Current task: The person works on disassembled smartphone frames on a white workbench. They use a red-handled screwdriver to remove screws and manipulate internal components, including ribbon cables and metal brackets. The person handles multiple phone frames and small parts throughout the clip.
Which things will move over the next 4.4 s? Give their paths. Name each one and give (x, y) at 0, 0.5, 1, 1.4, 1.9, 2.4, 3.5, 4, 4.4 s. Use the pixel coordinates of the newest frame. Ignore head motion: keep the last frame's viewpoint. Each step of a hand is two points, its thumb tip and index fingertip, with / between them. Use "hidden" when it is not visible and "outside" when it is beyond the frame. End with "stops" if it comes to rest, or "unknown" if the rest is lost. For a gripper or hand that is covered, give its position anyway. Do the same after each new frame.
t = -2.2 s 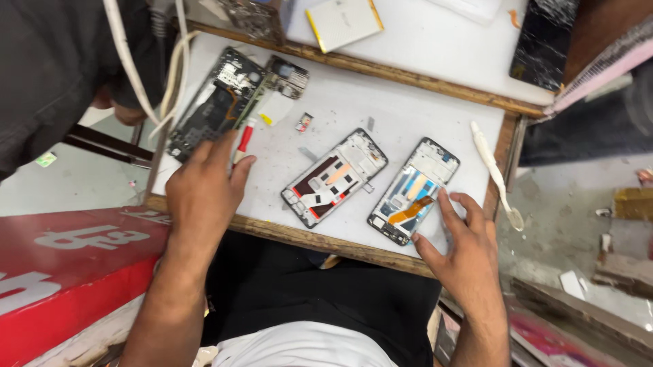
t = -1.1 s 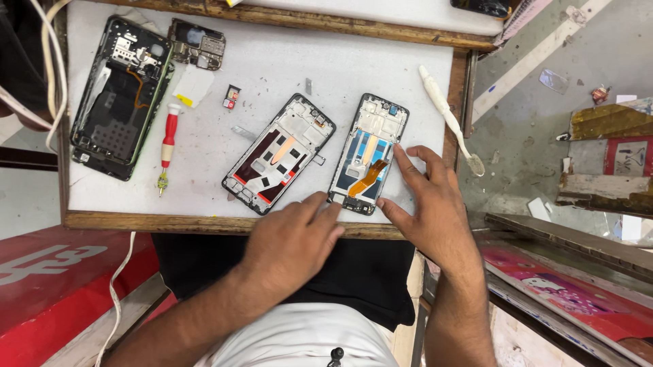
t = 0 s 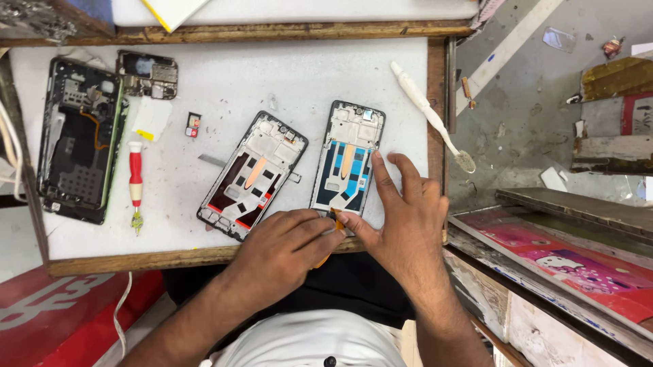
left hand: (324, 251)/(336, 233) (348, 168)/(353, 144) (353, 162)/(348, 152) (345, 167)/(355, 145) (356, 159)/(357, 146) (348, 165)/(357, 143) (323, 234)/(330, 212) (343, 237)/(354, 217) (346, 239)/(348, 216)
right hand: (341, 218)/(377, 159) (335, 223)/(375, 161) (339, 224)/(375, 160) (335, 222)/(374, 159) (335, 223)/(374, 160) (335, 221)/(374, 160) (372, 193)/(369, 158) (361, 199)/(372, 155) (360, 201)/(371, 157)

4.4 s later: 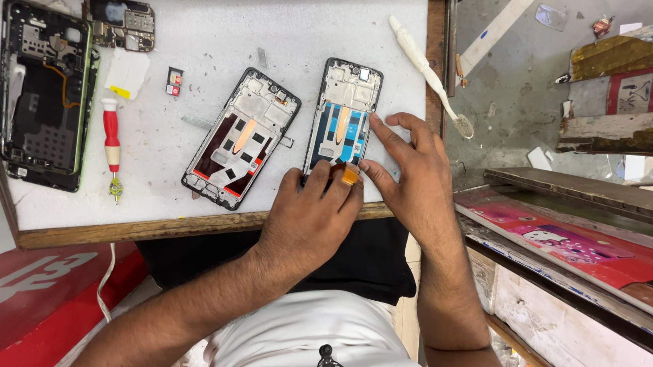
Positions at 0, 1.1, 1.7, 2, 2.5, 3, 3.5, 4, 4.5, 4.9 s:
phone frame with red adhesive strips: (242, 139) (242, 139) (242, 139) (242, 139) (246, 130) (203, 100) (207, 94) stops
left hand: (345, 206)/(348, 182) (357, 244)/(363, 207) (211, 309)/(218, 263) (200, 291)/(200, 252) (245, 194)/(219, 147) (230, 156)/(189, 124) (259, 193)/(249, 172) (291, 206)/(288, 194) (292, 206)/(290, 194) (289, 211)/(286, 198)
right hand: (360, 168)/(372, 120) (360, 184)/(368, 121) (359, 179)/(365, 121) (365, 183)/(369, 119) (359, 186)/(367, 121) (356, 186)/(364, 123) (354, 185)/(367, 124) (355, 187)/(368, 125) (357, 187)/(369, 124) (362, 187)/(366, 128)

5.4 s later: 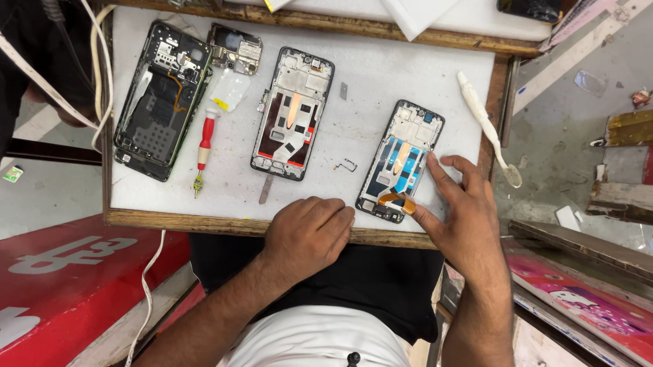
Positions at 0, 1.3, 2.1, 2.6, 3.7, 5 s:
phone frame with orange ribbon cable: (401, 161) (407, 158) (414, 160) (410, 162) stops
left hand: (349, 223)/(348, 212) (317, 184)/(318, 170) (414, 163)/(415, 145) (408, 161)/(420, 149) (408, 156)/(411, 142) (393, 160)/(378, 139)

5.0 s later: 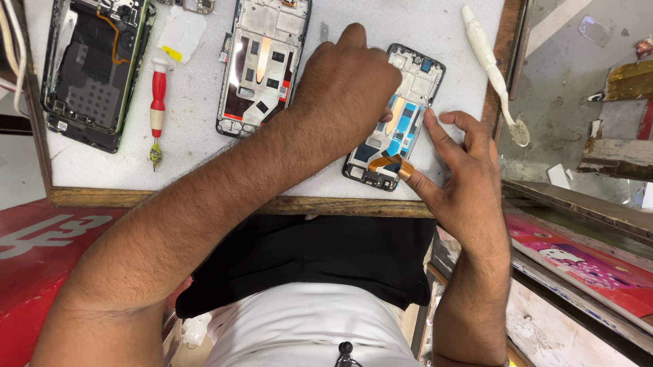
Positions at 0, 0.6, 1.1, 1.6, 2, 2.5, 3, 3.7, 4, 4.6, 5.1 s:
phone frame with orange ribbon cable: (396, 117) (393, 121) (389, 129) (394, 121) (384, 126) (388, 125) stops
thin metal pry blade: (237, 156) (237, 156) (237, 156) (237, 156) (234, 159) (275, 170) (404, 121) (417, 108) (417, 108) (417, 108) (410, 111)
left hand: (380, 119)/(363, 94) (224, 131)/(217, 103) (184, 138)/(176, 118) unknown

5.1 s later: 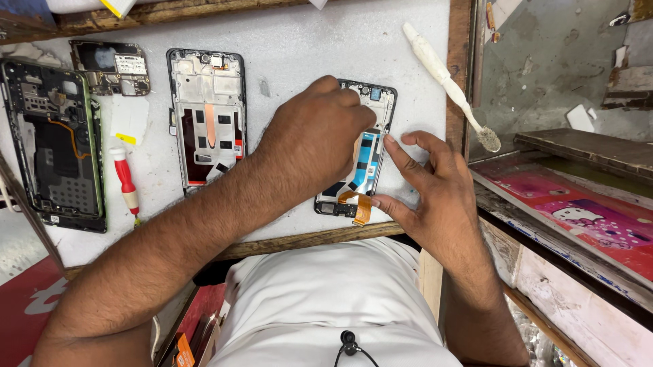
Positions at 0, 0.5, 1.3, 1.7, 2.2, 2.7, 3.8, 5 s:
left hand: (348, 145)/(359, 127) (348, 142)/(359, 124) (350, 147)/(358, 133) (345, 140)/(357, 126) (350, 140)/(365, 122) (363, 144)/(362, 132) (351, 149)/(362, 131) (341, 191)/(341, 179)

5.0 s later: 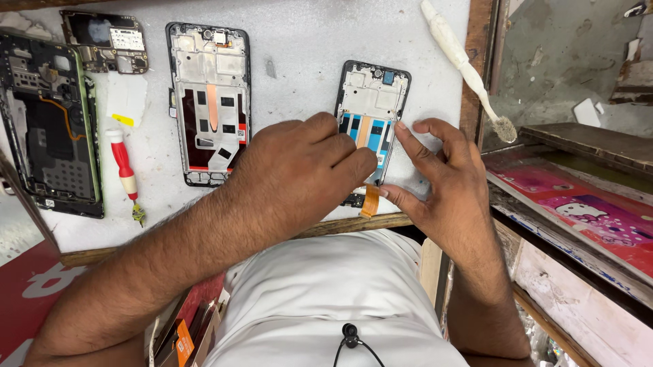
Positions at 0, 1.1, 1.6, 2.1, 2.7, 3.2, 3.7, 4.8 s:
thin metal pry blade: hidden hidden (129, 131) (175, 42) outside outside outside hidden
blue protective film: (374, 140) (374, 140) (374, 140) (374, 140) (374, 140) (373, 148) (380, 146) (211, 290)

